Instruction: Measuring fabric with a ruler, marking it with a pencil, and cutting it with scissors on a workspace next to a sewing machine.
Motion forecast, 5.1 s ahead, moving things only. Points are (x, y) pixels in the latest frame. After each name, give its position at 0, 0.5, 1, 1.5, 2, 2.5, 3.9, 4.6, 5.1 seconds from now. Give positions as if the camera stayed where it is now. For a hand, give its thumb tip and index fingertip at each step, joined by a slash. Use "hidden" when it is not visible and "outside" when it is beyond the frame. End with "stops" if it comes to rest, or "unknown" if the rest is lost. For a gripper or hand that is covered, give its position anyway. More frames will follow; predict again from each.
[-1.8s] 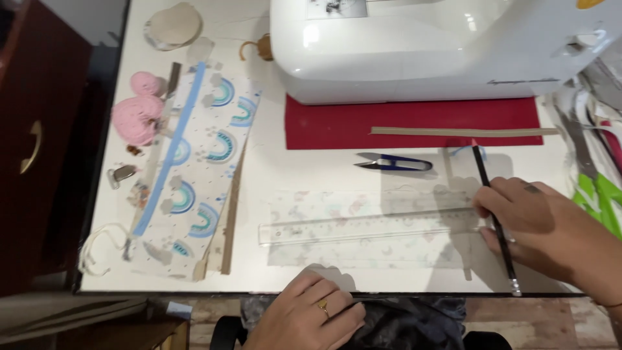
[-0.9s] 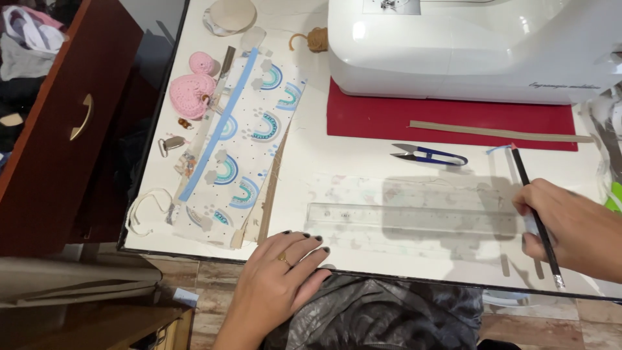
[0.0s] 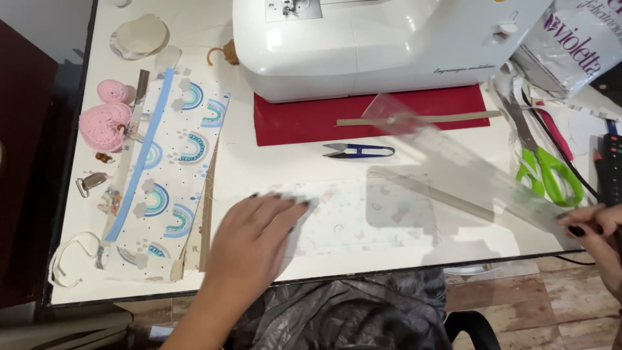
clear plastic ruler: (471, 169) (385, 159) (375, 172) (372, 192) stops
black pencil: (498, 182) (515, 175) (411, 185) (418, 198) (419, 197) (420, 236) (421, 205) (484, 275) (465, 231)
white animal-print fabric piece: (345, 216) (350, 216) (341, 223) (340, 234) (339, 221) (321, 239) (332, 236) (323, 255) (342, 248)
left hand: (285, 224)/(303, 204) (318, 207)/(302, 184) (313, 214)/(325, 190) (299, 221)/(310, 223) (292, 224)/(305, 214) (291, 271)/(297, 265) (287, 236)/(281, 223) (284, 275)/(283, 276) (286, 249)/(289, 240)
right hand: (577, 224)/(566, 222) (491, 172)/(506, 176) (396, 212)/(405, 194) (397, 226)/(407, 212) (398, 226)/(408, 211) (398, 253)/(409, 256) (389, 232)/(404, 212) (429, 278)/(453, 283) (425, 242)/(457, 242)

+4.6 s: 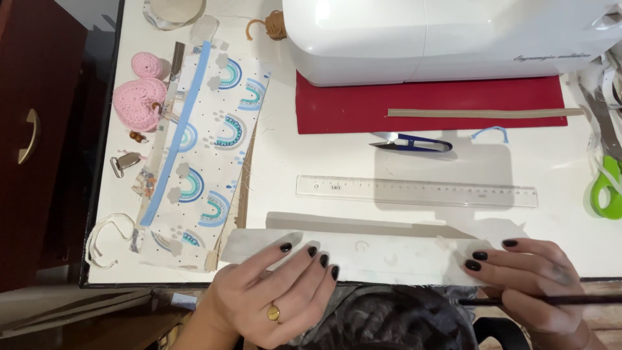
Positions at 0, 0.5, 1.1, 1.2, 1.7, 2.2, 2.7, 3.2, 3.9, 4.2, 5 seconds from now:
black pencil: (554, 300) (531, 246) (536, 247) (556, 255) outside (598, 294) (590, 261) (569, 264) (543, 275) (537, 262) outside
white animal-print fabric piece: (364, 257) (385, 251) (423, 238) (431, 233) (444, 265) (433, 270) (446, 257) (437, 260) (436, 257) (419, 243) (482, 194)
left hand: (332, 284)/(329, 283) (328, 250)/(333, 241) (451, 250)/(451, 231) (453, 237)/(446, 227) (443, 267)/(437, 261) (421, 272)/(423, 280) (427, 269)/(433, 266) (421, 276)/(423, 273) (413, 271)/(413, 264) (414, 232)/(422, 236) (497, 181)/(488, 171)
right hand: (483, 294)/(512, 303) (478, 252)/(520, 257) (460, 260)/(520, 251) (468, 266)/(542, 251) (482, 282)/(574, 309) (463, 280)/(520, 312) (467, 271)/(546, 284) (465, 278)/(542, 283) (463, 269)/(538, 266) (449, 245)/(542, 236) (607, 66)/outside

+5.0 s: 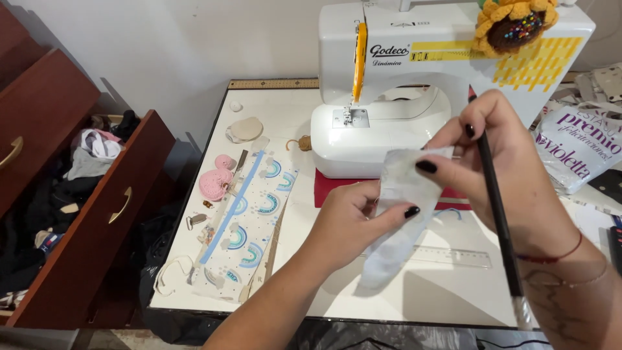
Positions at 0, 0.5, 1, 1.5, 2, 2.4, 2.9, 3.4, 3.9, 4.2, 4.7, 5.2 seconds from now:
black pencil: (496, 199) (498, 192) (536, 221) (512, 220) (488, 227) stops
white animal-print fabric piece: (400, 214) (399, 208) (417, 259) (366, 277) (369, 283) (405, 228) (395, 253) (384, 190) (371, 174) (362, 168) stops
green-handled scissors: (541, 233) (541, 233) (541, 233) (541, 233) (541, 233) (541, 233) (551, 234) (609, 243) (601, 300) (423, 280) (410, 257) (412, 255)
left hand: (410, 211)/(409, 209) (414, 225)/(410, 197) (405, 251)/(441, 256) (366, 252)/(345, 262) (368, 259)/(372, 223) (383, 293)/(371, 277) (392, 277)/(398, 256) (389, 201)/(385, 151) (373, 184)/(360, 133) (363, 178)/(345, 126) (368, 181)/(351, 128) (365, 177)/(350, 125)
right hand: (425, 160)/(478, 138) (432, 153)/(478, 134) (480, 170)/(510, 166) (497, 231)/(515, 242) (395, 301)/(387, 285) (425, 215)/(414, 196) (556, 263)/(569, 243) outside (533, 320)/(527, 298) (418, 277)/(401, 287) (396, 296)/(391, 256) (407, 265)/(395, 254)

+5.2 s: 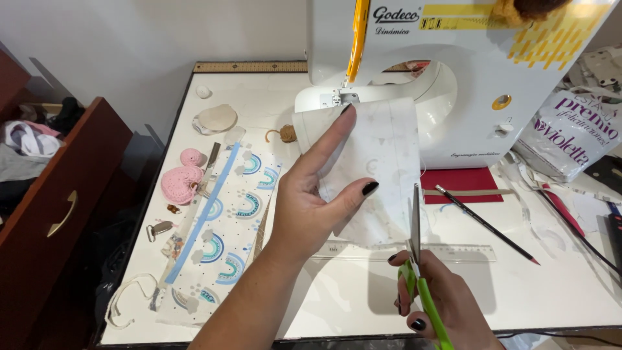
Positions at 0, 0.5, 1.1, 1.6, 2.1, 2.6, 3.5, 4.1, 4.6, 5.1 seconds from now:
white animal-print fabric piece: (369, 170) (368, 171) (358, 161) (353, 160) (367, 170) (374, 180) (369, 173) (381, 185) stops
green-handled scissors: (415, 267) (411, 267) (407, 263) (406, 260) (412, 259) (417, 252) (412, 244) (422, 245) (425, 242) (421, 239)
left hand: (370, 181)/(349, 115) (368, 182)/(345, 115) (359, 175)/(335, 108) (357, 172)/(335, 109) (371, 184)/(350, 117) (379, 191)/(360, 125) (373, 187)/(354, 125) (384, 199)/(369, 134) (390, 202)/(378, 142) (390, 202)/(375, 144)
right hand: (408, 278)/(393, 264) (409, 272)/(391, 263) (398, 301)/(388, 270) (395, 288)/(390, 270) (403, 301)/(384, 260) (398, 287)/(380, 239) (394, 272)/(389, 257) (399, 277)/(392, 258) (398, 275)/(391, 256) (397, 265)/(392, 235)

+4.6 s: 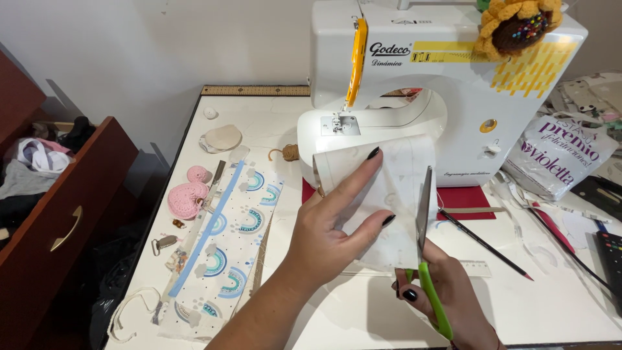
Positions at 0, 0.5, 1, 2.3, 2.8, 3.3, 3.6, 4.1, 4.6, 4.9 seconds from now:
white animal-print fabric piece: (382, 199) (379, 198) (377, 201) (365, 194) (363, 192) (360, 192) (357, 187) (359, 191) (365, 194) (365, 194)
green-handled scissors: (422, 253) (419, 251) (418, 251) (416, 266) (412, 262) (410, 263) (409, 267) (418, 275) (419, 264) (416, 264)
left hand: (389, 213)/(377, 158) (389, 213)/(375, 160) (389, 215)/(374, 161) (368, 214)/(347, 150) (366, 211)/(345, 151) (365, 212)/(343, 151) (356, 208)/(336, 153) (362, 213)/(340, 146) (367, 216)/(350, 155) (366, 216)/(349, 154)
right hand: (398, 284)/(391, 267) (396, 277)/(391, 248) (393, 273)/(393, 262) (389, 283)/(379, 259) (390, 278)/(384, 261) (401, 287)/(392, 280) (396, 289)/(399, 289) (398, 304)/(387, 281) (395, 291)/(383, 257) (393, 286)/(391, 274)

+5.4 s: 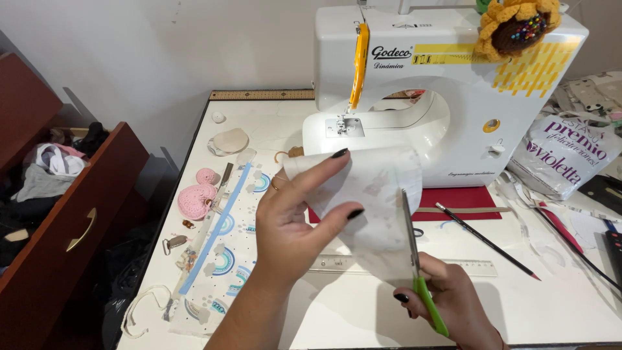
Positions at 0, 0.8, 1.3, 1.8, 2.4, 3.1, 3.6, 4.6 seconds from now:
white animal-print fabric piece: (371, 204) (362, 190) (361, 191) (359, 191) (366, 202) (372, 204) (372, 201) (384, 214)
green-handled scissors: (417, 268) (418, 263) (417, 260) (415, 260) (415, 272) (416, 262) (413, 259) (423, 252)
left hand: (361, 210)/(339, 163) (363, 212)/(342, 149) (363, 212)/(342, 152) (364, 216)/(344, 156) (360, 210)/(348, 157) (367, 214)/(358, 161) (367, 214)/(358, 161) (380, 228)/(374, 173)
right hand: (397, 289)/(396, 281) (397, 291)/(382, 252) (395, 283)/(395, 269) (397, 283)/(403, 283) (397, 301)/(389, 284) (395, 286)/(387, 257) (391, 282)/(393, 270) (397, 277)/(389, 240)

